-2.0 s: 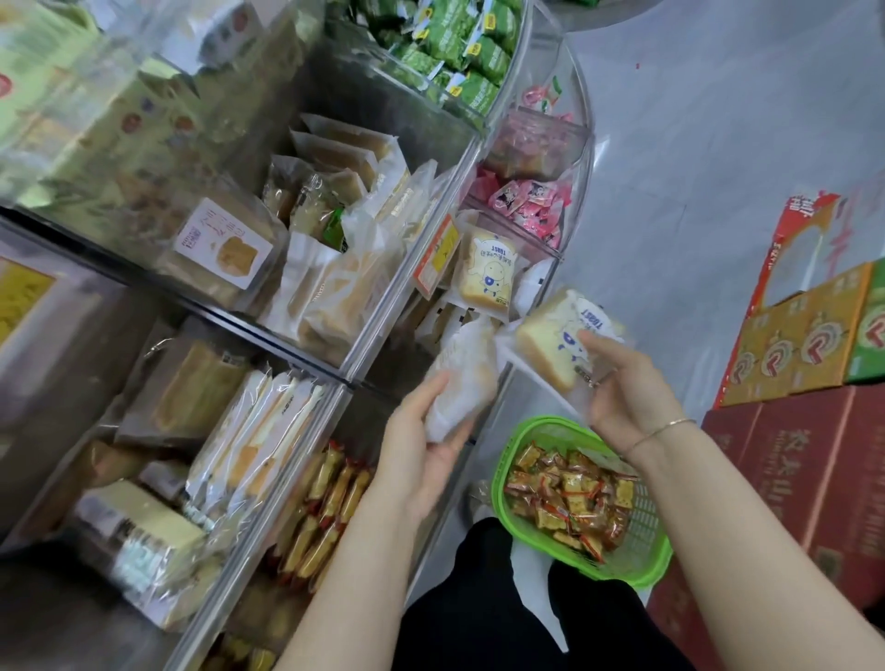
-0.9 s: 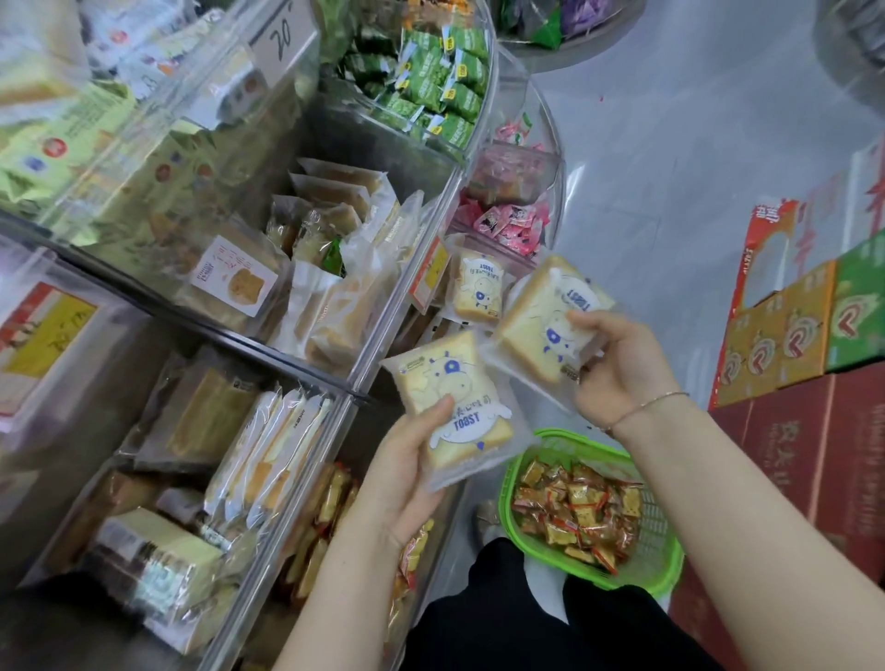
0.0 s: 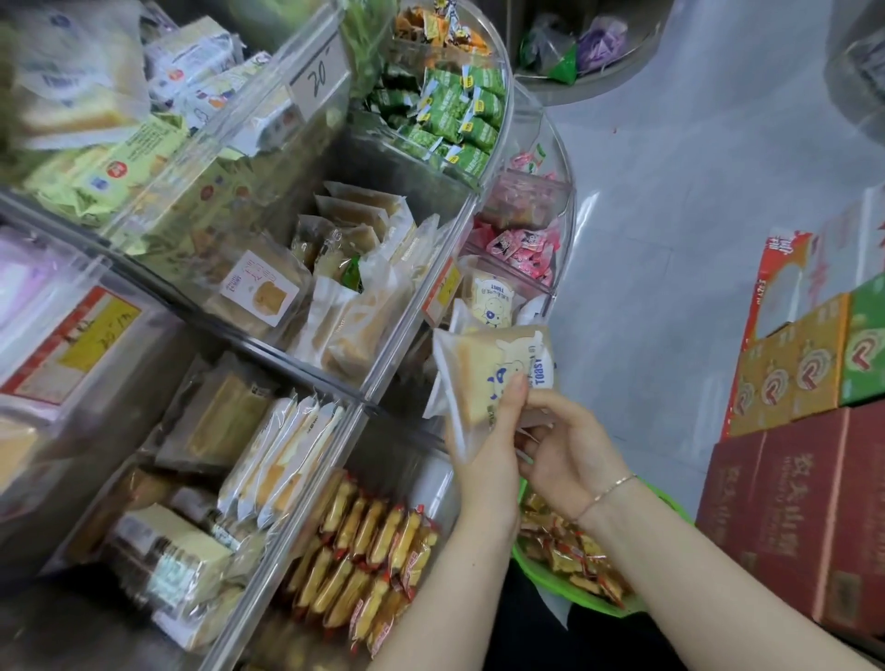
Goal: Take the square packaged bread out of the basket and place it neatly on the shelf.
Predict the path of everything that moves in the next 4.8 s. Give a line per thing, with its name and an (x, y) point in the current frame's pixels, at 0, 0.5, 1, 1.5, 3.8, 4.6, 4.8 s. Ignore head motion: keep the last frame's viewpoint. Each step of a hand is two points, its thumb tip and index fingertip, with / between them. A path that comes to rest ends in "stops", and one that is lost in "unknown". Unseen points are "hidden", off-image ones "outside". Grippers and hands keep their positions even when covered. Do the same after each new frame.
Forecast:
square toast packet: (449, 371) (454, 387) (429, 385) (414, 360) (387, 375) (396, 372) (396, 372)
square toast packet: (495, 376) (500, 401) (465, 396) (441, 377) (424, 373) (436, 362) (436, 362)
square toast packet: (489, 299) (489, 299) (489, 299) (489, 299) (489, 299) (485, 337) (486, 416)
left hand: (525, 375)/(502, 367) (513, 410)/(503, 399) (471, 409)/(422, 382) (446, 388)/(406, 355) (422, 405)/(409, 365) (466, 355)/(469, 358) (456, 409)/(450, 404)
right hand: (512, 396)/(499, 392) (522, 392)/(504, 394) (480, 424)/(457, 390) (433, 405)/(435, 399) (427, 407)/(419, 412) (505, 340)/(509, 325) (505, 395)/(504, 351)

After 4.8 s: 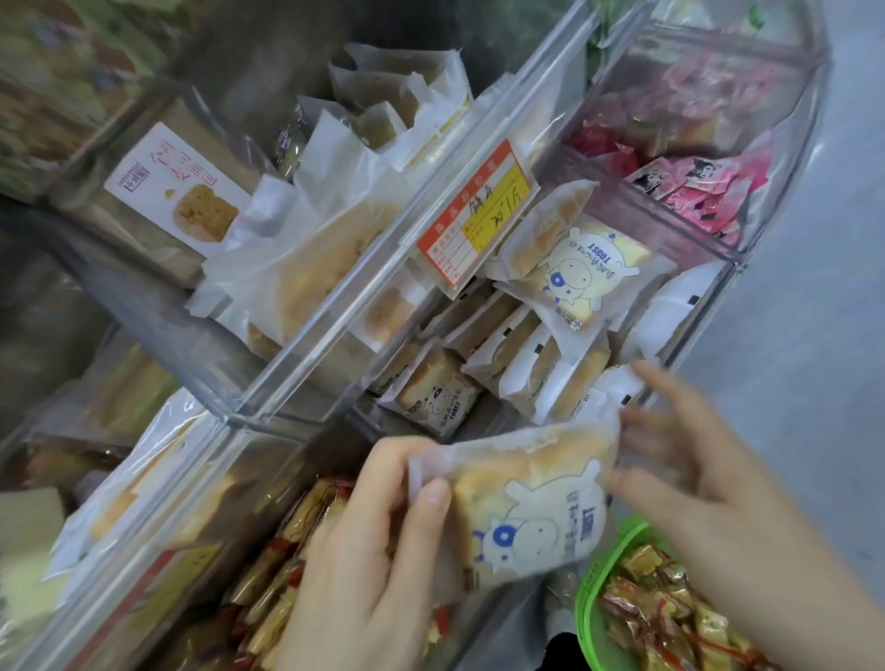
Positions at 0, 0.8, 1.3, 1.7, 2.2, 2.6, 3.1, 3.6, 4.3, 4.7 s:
square toast packet: (523, 509) (475, 419) (469, 409) (469, 405) (456, 396) (439, 385) stops
square toast packet: (584, 274) (584, 274) (584, 274) (584, 274) (584, 274) (577, 290) (522, 361) (489, 424) (547, 462) (508, 473)
square toast packet: (543, 231) (543, 231) (543, 231) (543, 231) (543, 231) (543, 231) (520, 262) (562, 367) (648, 358) (580, 433)
left hand: (443, 485)/(449, 460) (431, 428)/(454, 363) (439, 418)/(465, 381) (432, 404)/(440, 369) (517, 349)/(507, 337) (552, 311)/(550, 316) (493, 374)/(511, 358) (478, 400)/(516, 389) (494, 453)/(504, 392) (511, 381)/(533, 383)
right hand: (585, 463)/(600, 367) (470, 458)/(470, 446) (473, 446)/(492, 432) (463, 431)/(476, 429) (660, 265)/(634, 246) (607, 271)/(614, 242) (554, 273)/(511, 211) (581, 406)/(543, 344) (690, 368)/(710, 338) (648, 496)/(617, 498)

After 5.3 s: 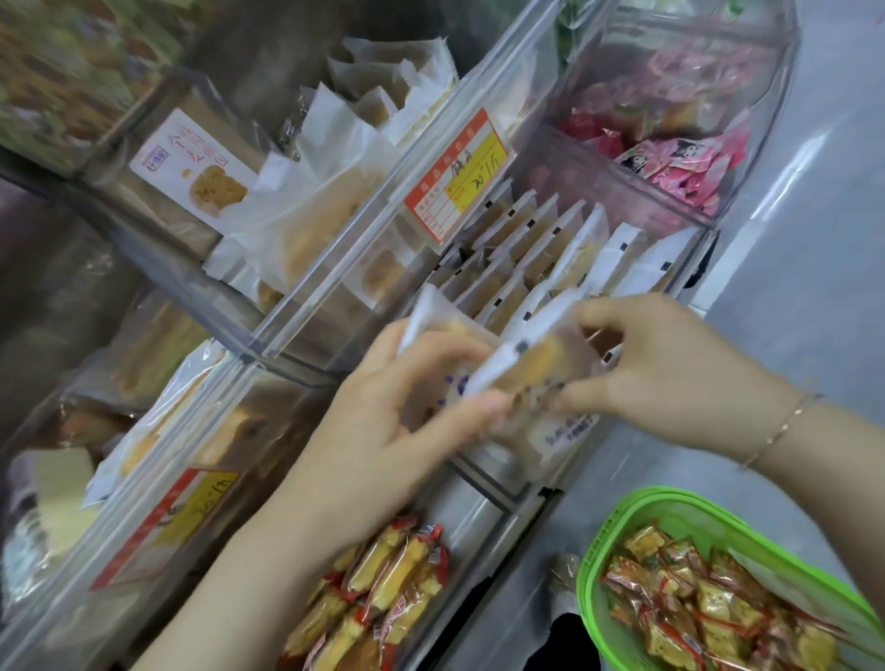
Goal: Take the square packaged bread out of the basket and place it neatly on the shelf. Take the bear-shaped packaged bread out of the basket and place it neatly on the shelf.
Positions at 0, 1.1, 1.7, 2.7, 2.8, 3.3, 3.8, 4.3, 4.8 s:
square toast packet: (442, 353) (462, 386) (451, 353) (472, 366) (474, 364) (470, 371) (462, 386) stops
square toast packet: (539, 380) (544, 340) (478, 409) (494, 405) (490, 405) (491, 410) (499, 405) stops
square toast packet: hidden hidden hidden hidden hidden hidden (791, 591) (791, 591) (762, 592)
left hand: (498, 390)/(506, 355) (454, 370)/(443, 333) (438, 374)/(452, 331) (449, 387)/(453, 356) (451, 388)/(454, 355) (445, 375)/(448, 317) (746, 529)/(776, 536) (701, 596)/(695, 582) (734, 652)/(739, 585)
right hand: (538, 404)/(543, 359) (570, 358)/(544, 326) (489, 374)/(469, 374) (468, 392)/(516, 396) (476, 389)/(491, 388) (503, 385)/(522, 396) outside outside/(841, 659) (809, 617)/(809, 588)

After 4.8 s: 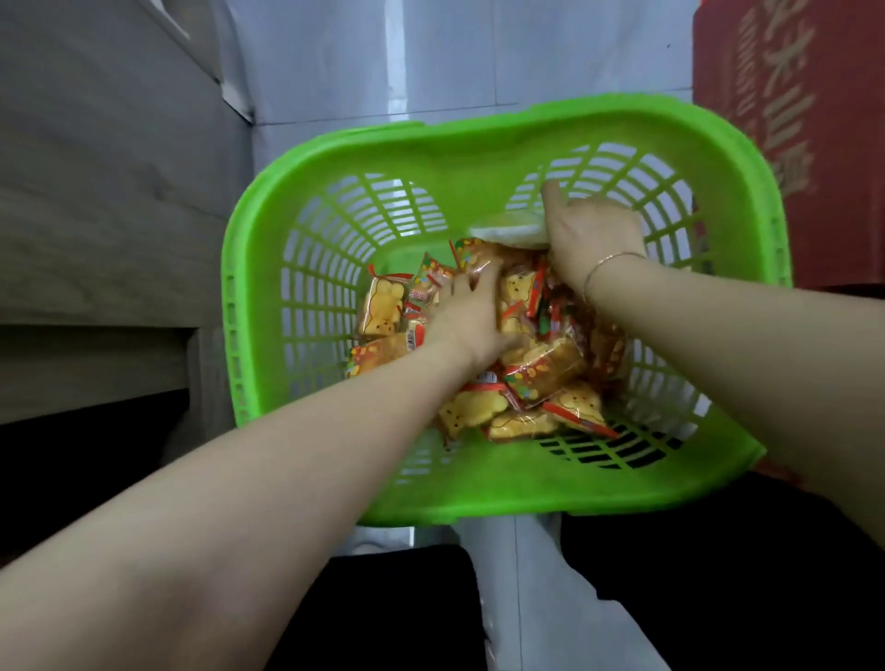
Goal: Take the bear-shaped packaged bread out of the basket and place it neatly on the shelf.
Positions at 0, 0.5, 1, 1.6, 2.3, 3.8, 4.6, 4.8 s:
square toast packet: (512, 231) (641, 142) hidden hidden hidden hidden hidden hidden
bear-shaped bread in red-edged wrapper: (383, 304) (440, 279) hidden hidden hidden hidden hidden hidden
left hand: (531, 343)/(495, 258) (425, 258)/(407, 275) unknown
right hand: (574, 220)/(557, 184) (636, 151)/(628, 157) unknown

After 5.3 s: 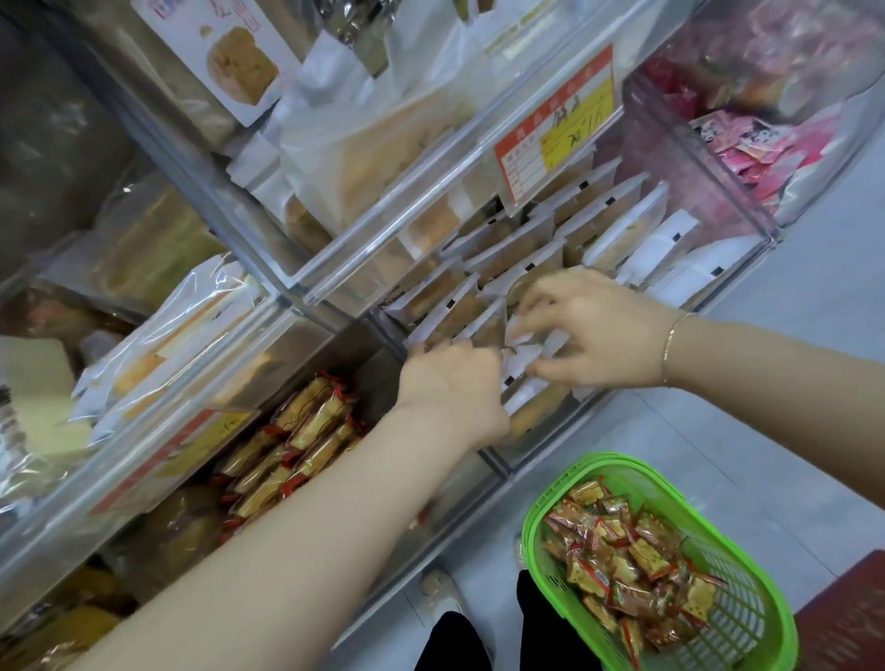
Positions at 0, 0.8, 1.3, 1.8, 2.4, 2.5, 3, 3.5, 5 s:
left hand: (507, 390)/(493, 355) (459, 313)/(455, 259) (465, 318)/(446, 247) (468, 316)/(446, 246) (466, 324)/(431, 261) (466, 322)/(429, 252) (576, 255)/(562, 205) (608, 317)/(594, 289) (578, 340)/(570, 333)
right hand: (524, 364)/(504, 333) (503, 298)/(490, 270) (485, 269)/(462, 241) (475, 255)/(460, 237) (465, 266)/(442, 235) (467, 265)/(443, 235) (617, 233)/(578, 214) (666, 252)/(617, 235) (662, 310)/(619, 301)

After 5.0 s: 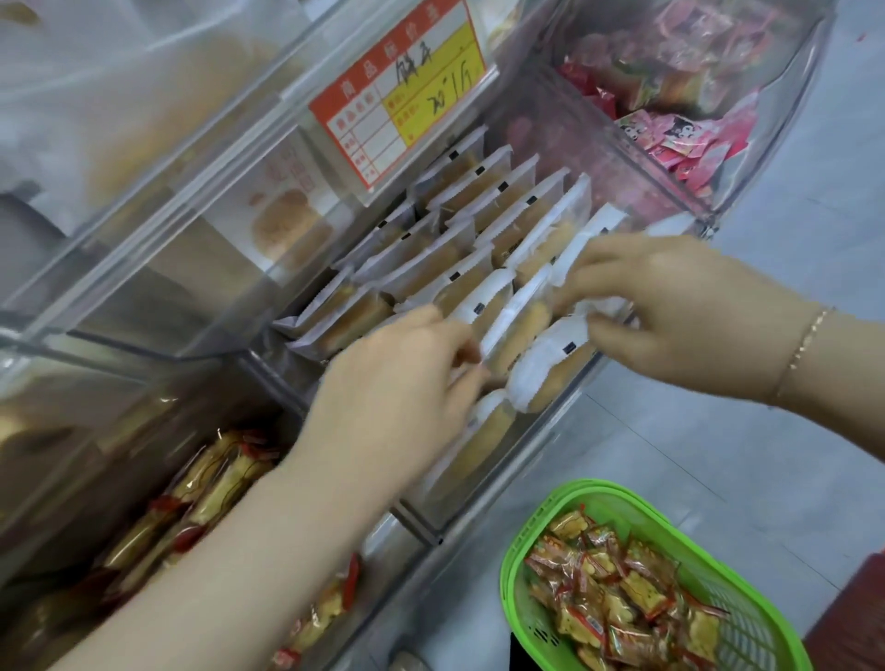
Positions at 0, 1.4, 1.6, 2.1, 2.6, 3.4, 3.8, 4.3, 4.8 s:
square toast packet: (406, 400) (406, 400) (401, 391) (404, 412) (404, 412) (406, 423) (425, 403) (433, 409) (424, 404)
left hand: (497, 357)/(491, 351) (381, 390)/(369, 409) (369, 374)/(366, 374) (325, 321)/(324, 285) (353, 331)/(352, 303) (350, 336)/(352, 304) (420, 370)/(395, 354) (383, 407)/(385, 417) (371, 399)/(359, 417)
right hand: (593, 313)/(545, 307) (432, 392)/(402, 378) (428, 358)/(399, 346) (400, 356)/(403, 351) (444, 432)/(430, 412) (416, 413)/(413, 416) (434, 443)/(401, 424) (431, 365)/(409, 362) (436, 355)/(438, 359)

